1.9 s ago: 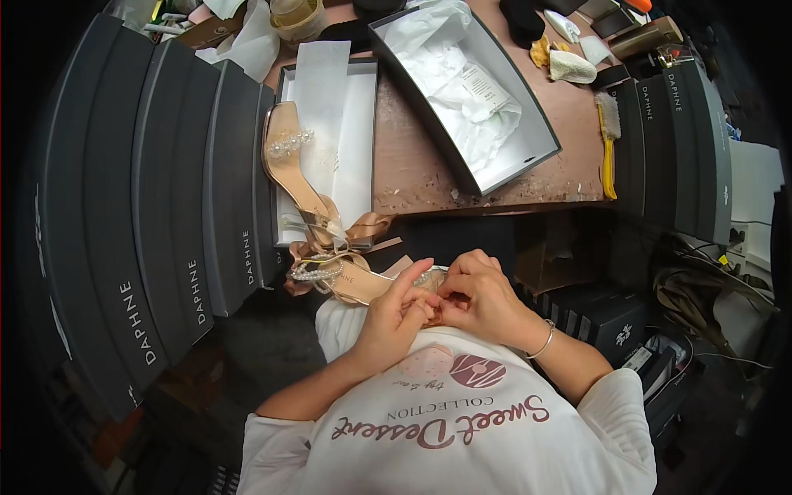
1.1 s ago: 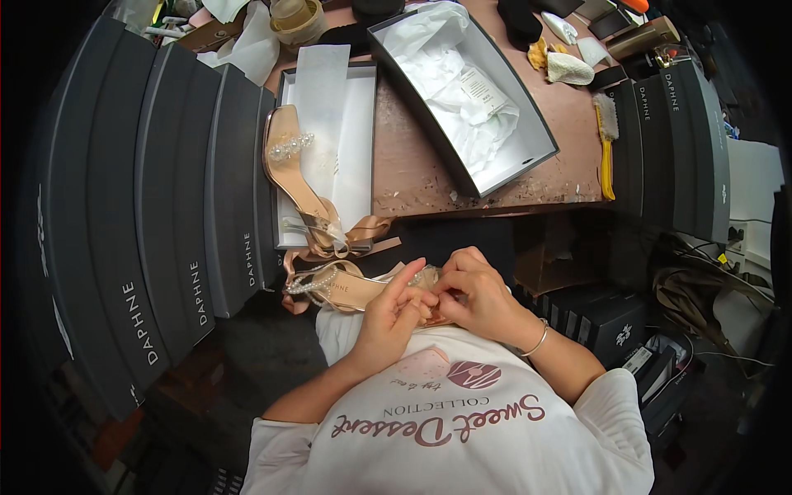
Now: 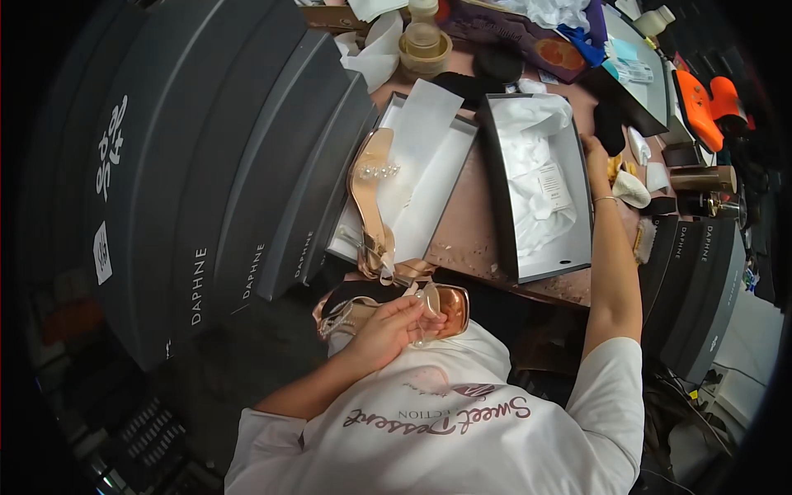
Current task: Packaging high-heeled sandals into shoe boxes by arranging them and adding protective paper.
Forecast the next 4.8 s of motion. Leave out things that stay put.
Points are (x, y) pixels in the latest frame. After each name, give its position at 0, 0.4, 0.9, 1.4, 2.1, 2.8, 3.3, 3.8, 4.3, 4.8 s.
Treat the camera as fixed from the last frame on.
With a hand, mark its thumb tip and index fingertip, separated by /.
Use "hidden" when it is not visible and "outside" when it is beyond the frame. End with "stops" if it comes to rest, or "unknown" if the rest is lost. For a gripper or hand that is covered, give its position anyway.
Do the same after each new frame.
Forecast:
small white wiping cloth: hidden (583, 131) (472, 50) (424, 19) (527, 61) (456, 65) (450, 321) (448, 321) (444, 318) (482, 326)
small clear plastic bottle: (422, 30) (422, 30) (422, 30) (403, 32) (490, 17) (406, 35) stops
left hand: (417, 304)/(429, 312) (420, 307)/(436, 312) (419, 299)/(435, 306) (420, 297)/(438, 305) (424, 298)/(439, 302) (418, 295)/(431, 295) (433, 316)/(442, 314) (432, 319)/(443, 318) stops
right hand: (578, 141)/(574, 139) (589, 135)/(591, 131) (427, 1)/outside (410, 25)/(416, 1) (551, 34)/(556, 31) (467, 59)/(467, 51) (454, 332)/(460, 320) (451, 338)/(452, 324) (453, 340)/(451, 325) (446, 339)/(445, 322)

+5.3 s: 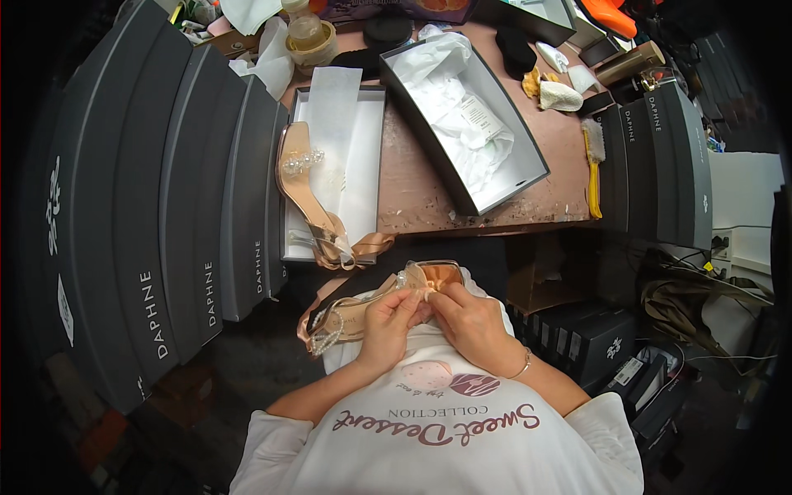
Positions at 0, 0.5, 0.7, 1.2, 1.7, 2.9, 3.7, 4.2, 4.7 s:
small white wiping cloth: (468, 280) (463, 280) (467, 277) (471, 282) (476, 280) (433, 277) (463, 271) (470, 277) (456, 283)
left hand: (412, 295)/(425, 292) (410, 290)/(424, 287) (408, 293)/(422, 289) (410, 292)/(422, 289) (410, 292)/(423, 290) (402, 297)/(415, 296) (386, 296)/(397, 296) (413, 283)/(412, 268) (425, 288)/(415, 261)
right hand: (439, 315)/(433, 298) (437, 314)/(430, 296) (433, 310)/(424, 292) (438, 318)/(432, 304) (435, 307)/(432, 290) (445, 290)/(443, 275) (440, 313)/(440, 301) (429, 294)/(418, 271) (457, 297)/(458, 288)

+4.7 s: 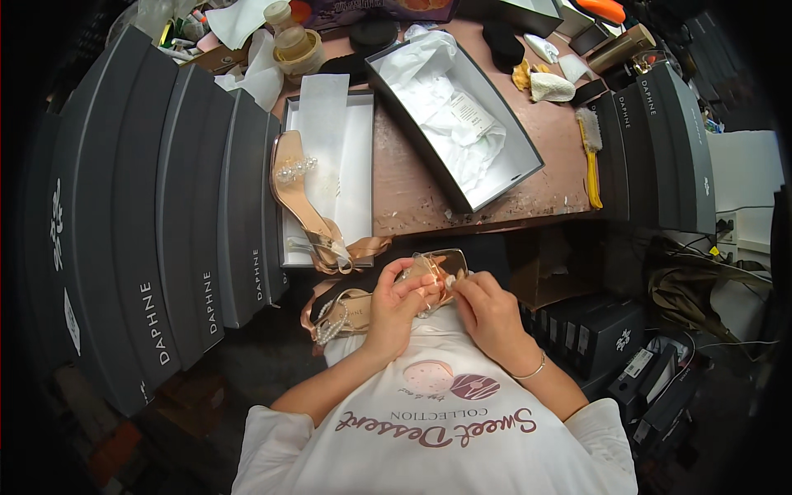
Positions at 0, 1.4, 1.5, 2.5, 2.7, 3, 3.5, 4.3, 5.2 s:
small white wiping cloth: (453, 281) (477, 280) (477, 280) (482, 287) (447, 282) (482, 288) (439, 274) (438, 272) (447, 274)
right hand: (455, 295)/(456, 286) (441, 308)/(437, 297) (441, 311)/(438, 299) (443, 310)/(443, 302) (448, 297)/(448, 288) (442, 309)/(440, 299) (441, 298)/(442, 288) (445, 289)/(445, 282) (448, 293)/(448, 284)

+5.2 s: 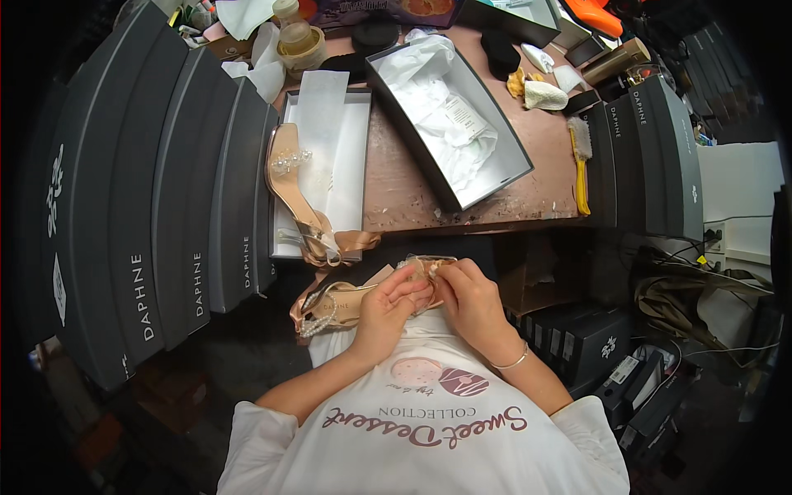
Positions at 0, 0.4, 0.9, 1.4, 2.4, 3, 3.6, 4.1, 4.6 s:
rose-gold high-heeled sandal with pearl straps: (370, 301) (373, 297) (345, 301) (352, 298) (365, 301) (364, 301) (362, 303) (361, 302) (371, 279)
small white wiping cloth: (436, 271) (457, 259) (386, 288) (391, 251) (439, 283) (436, 286) (432, 288) (435, 284) (424, 288)
left hand: (412, 295)/(411, 266) (407, 291)/(406, 265) (369, 312)/(360, 282) (357, 297)/(355, 274) (385, 304)/(383, 275) (383, 300)/(379, 278) (385, 303)/(379, 277) (381, 300)/(382, 277) (388, 280)/(397, 255)
right hand: (436, 290)/(436, 281) (454, 270)/(455, 260) (391, 291)/(387, 280) (401, 289)/(395, 278) (447, 288)/(443, 283) (445, 291)/(441, 283) (441, 293)/(435, 284) (444, 287)/(440, 280) (434, 299)/(432, 289)

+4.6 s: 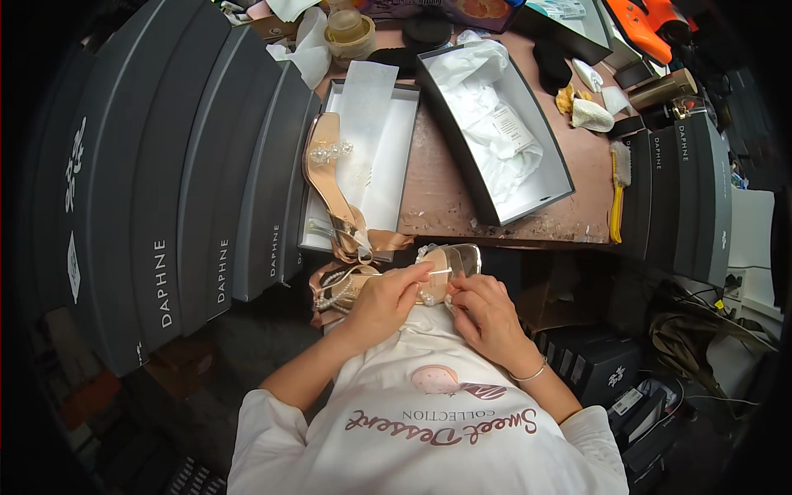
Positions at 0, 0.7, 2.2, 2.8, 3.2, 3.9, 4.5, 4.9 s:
rose-gold high-heeled sandal with pearl straps: (398, 282) (400, 278) (487, 311) (508, 334) (510, 354) stops
small white wiping cloth: (450, 298) hidden (459, 290) (480, 285) (492, 282) stops
left hand: (415, 285)/(428, 262) (432, 251)/(430, 246) (445, 300)/(447, 294) (459, 301)/(470, 294) (460, 324)/(464, 324) (455, 316)/(461, 322) stops
right hand: (458, 310)/(458, 300) (456, 290)/(458, 281) (466, 290)/(467, 292) (468, 295)/(464, 284) (488, 330)/(480, 318) (479, 340)/(472, 315) (488, 350)/(473, 321) (486, 338)/(477, 320)

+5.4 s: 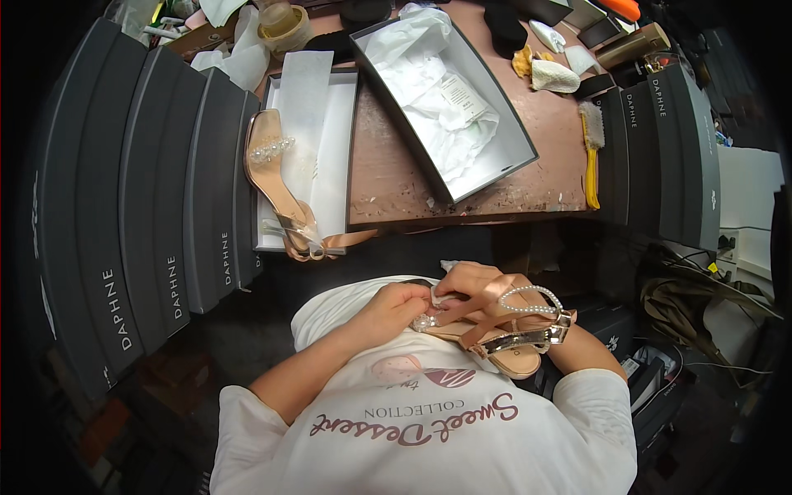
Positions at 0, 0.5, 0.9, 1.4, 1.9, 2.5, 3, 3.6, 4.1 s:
rose-gold high-heeled sandal with pearl straps: (485, 333) (487, 336) (486, 339) (488, 347) (466, 351) (450, 356) (442, 353) (449, 357) (474, 347)
small white wiping cloth: (447, 267) (443, 276) (451, 260) (456, 262) (470, 265) (494, 293) (488, 292) (495, 296) (453, 288)
right hand: (448, 318)/(448, 303) (451, 286)/(444, 274) (443, 306)/(441, 298) (443, 308)/(440, 299) (434, 315)/(435, 300) (434, 323)/(436, 310) (432, 323)/(430, 309) (433, 323)/(434, 309) (464, 293)/(466, 286)

